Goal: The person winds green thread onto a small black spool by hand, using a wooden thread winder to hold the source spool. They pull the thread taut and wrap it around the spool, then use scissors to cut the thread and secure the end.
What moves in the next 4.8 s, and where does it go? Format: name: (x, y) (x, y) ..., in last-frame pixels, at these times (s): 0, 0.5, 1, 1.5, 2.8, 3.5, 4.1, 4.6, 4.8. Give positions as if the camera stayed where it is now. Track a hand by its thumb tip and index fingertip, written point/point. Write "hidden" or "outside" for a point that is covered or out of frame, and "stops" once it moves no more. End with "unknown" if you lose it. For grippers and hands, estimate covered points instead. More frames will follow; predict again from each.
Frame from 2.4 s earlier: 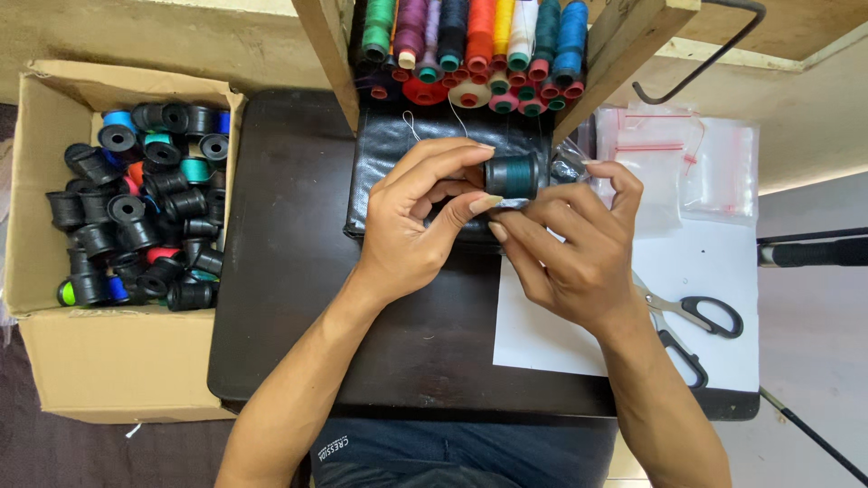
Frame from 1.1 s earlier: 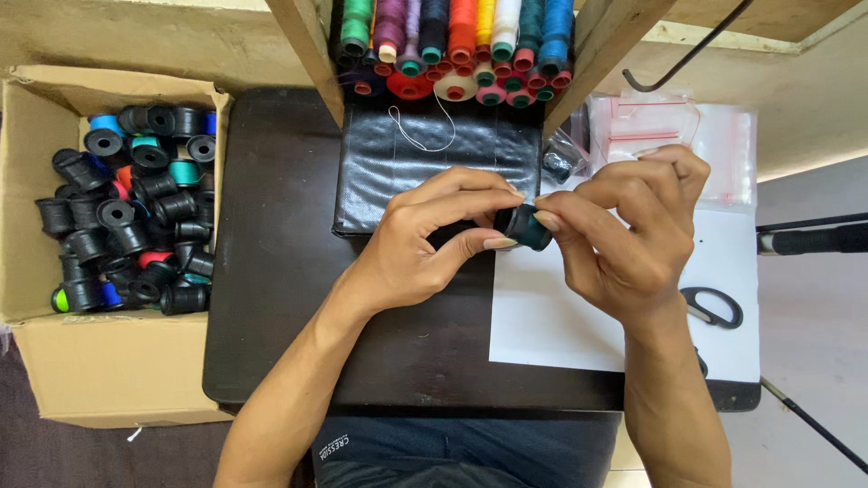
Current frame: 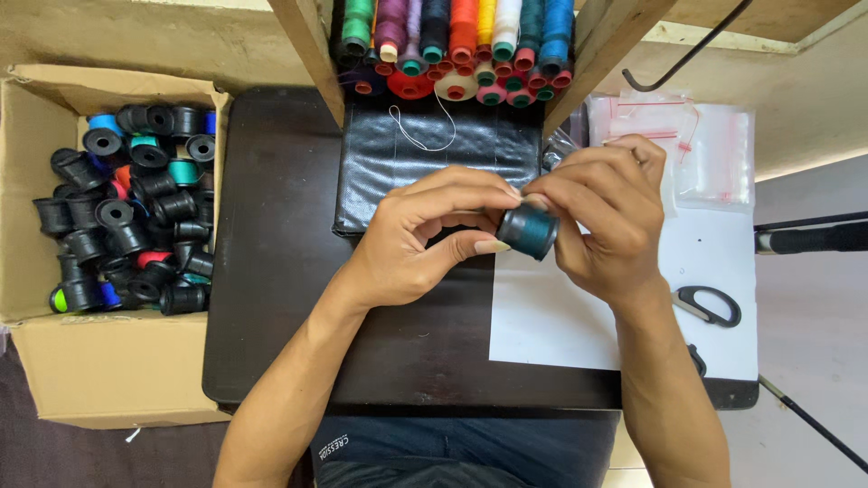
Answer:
small black spool with dark green thread: (528, 230) (505, 180) (504, 174) (507, 182) (530, 230) (527, 235) (503, 177) (505, 180) (507, 187)
left hand: (496, 240)/(514, 204) (480, 201)/(481, 157) (481, 195)/(481, 152) (485, 200)/(490, 157) (504, 235)/(525, 205) (492, 244)/(513, 207) (479, 199)/(477, 155) (486, 200)/(489, 158) (491, 205)/(496, 164)
right hand: (549, 182)/(534, 194) (497, 200)/(506, 212) (495, 212)/(497, 217) (518, 225)/(517, 235) (553, 191)/(551, 203) (552, 184)/(540, 199) (491, 204)/(499, 213) (500, 217)/(501, 228) (513, 214)/(517, 225)

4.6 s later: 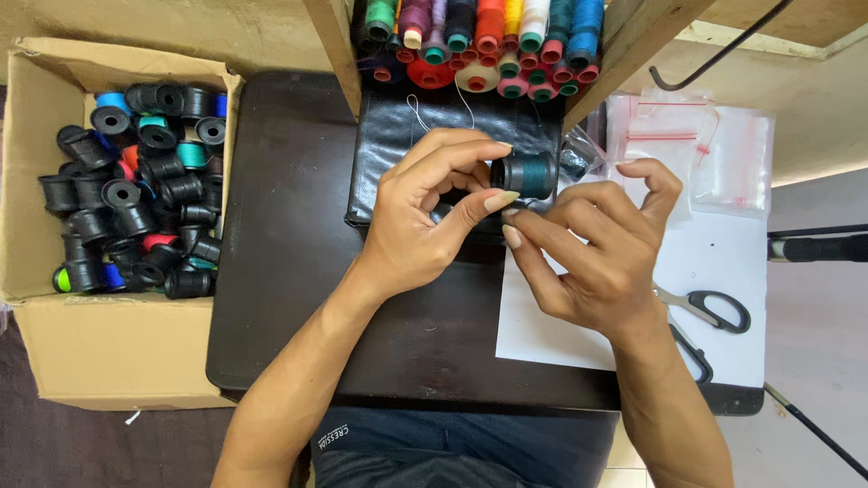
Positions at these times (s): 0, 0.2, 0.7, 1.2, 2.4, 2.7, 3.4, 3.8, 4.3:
small black spool with dark green thread: (523, 175) (525, 182) (532, 203) (533, 211) (540, 238) (530, 222) (508, 170) (505, 167) (516, 171)
left hand: (504, 194)/(508, 152) (508, 200)/(516, 158) (513, 212)/(529, 178) (511, 217)/(531, 186) (511, 239)/(539, 209) (502, 227)/(518, 183) (486, 189)/(489, 145) (486, 186)/(487, 144) (495, 191)/(499, 152)
right hand: (516, 213)/(516, 223) (530, 210)/(532, 221) (549, 227)/(553, 238) (559, 201)/(557, 214) (563, 184)/(566, 192) (541, 200)/(534, 205) (508, 218)/(506, 218) (502, 231)/(499, 222) (518, 224)/(519, 221)

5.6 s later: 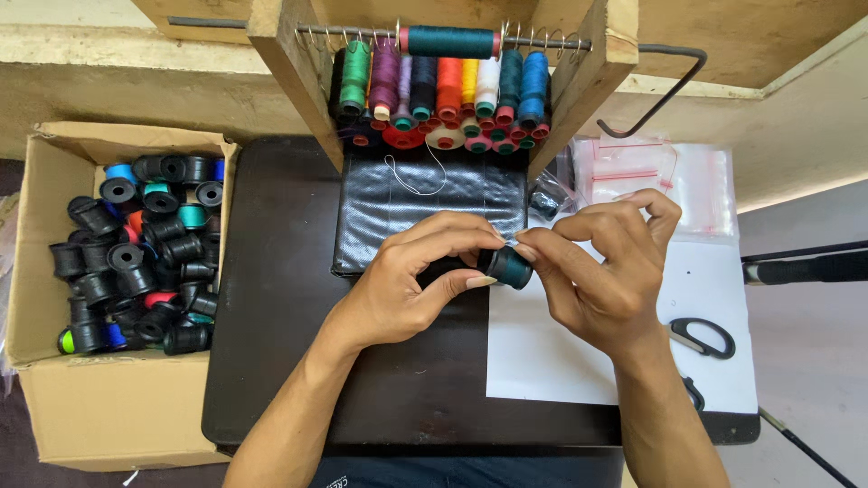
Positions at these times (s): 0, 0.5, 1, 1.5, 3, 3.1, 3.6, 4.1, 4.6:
small black spool with dark green thread: (507, 266) (509, 274) (490, 239) (477, 214) (507, 270) (510, 273) (504, 273) (488, 237) (481, 217)
left hand: (483, 272)/(503, 246) (481, 282)/(499, 249) (467, 256)/(472, 215) (460, 233)/(457, 193) (484, 277)/(504, 248) (485, 280)/(505, 251) (477, 282)/(493, 247) (466, 256)/(468, 215) (461, 238)/(459, 200)
right hand: (524, 234)/(524, 234) (528, 224)/(523, 231) (495, 241)/(495, 254) (474, 260)/(475, 263) (534, 230)/(529, 238) (533, 227)/(531, 234) (525, 224)/(518, 236) (497, 241)/(504, 259) (481, 258)/(476, 257)

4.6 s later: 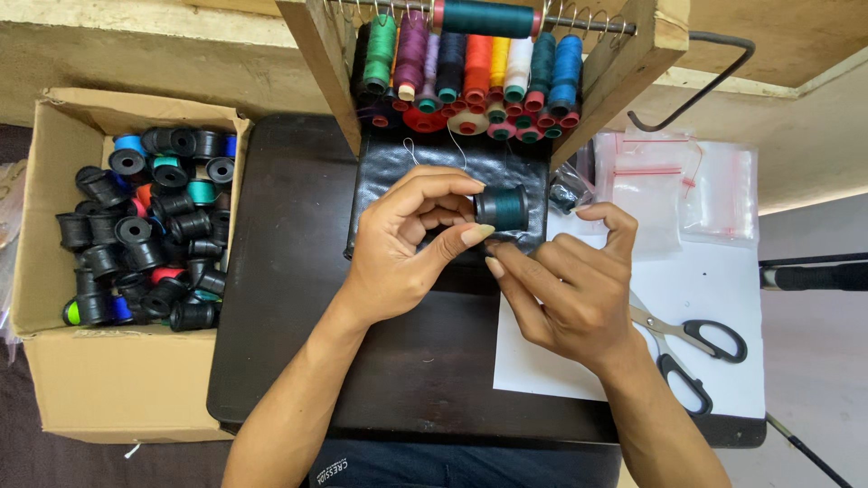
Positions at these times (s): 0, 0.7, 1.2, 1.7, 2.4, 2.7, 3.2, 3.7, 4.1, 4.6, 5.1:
small black spool with dark green thread: (502, 207) (497, 204) (502, 214) (524, 256) (529, 264) (530, 267) (525, 264) (504, 225) (500, 212) (511, 217) (519, 247)
left hand: (480, 228)/(480, 189) (479, 225)/(478, 185) (484, 231)/(491, 194) (502, 265)/(521, 233) (506, 271)/(528, 243) (505, 275)/(527, 245) (495, 273)/(513, 235) (477, 237)/(485, 192) (481, 230)/(479, 185) (497, 235)/(501, 193) (505, 257)/(522, 222)
right hand: (499, 250)/(494, 249) (499, 272)/(499, 267) (516, 273)/(514, 267) (544, 241)/(540, 234) (556, 227)/(551, 228) (555, 221)/(549, 222) (549, 224)/(540, 225) (515, 240)/(510, 255) (499, 255)/(492, 258) (527, 254)/(516, 258) (544, 232)/(534, 240)

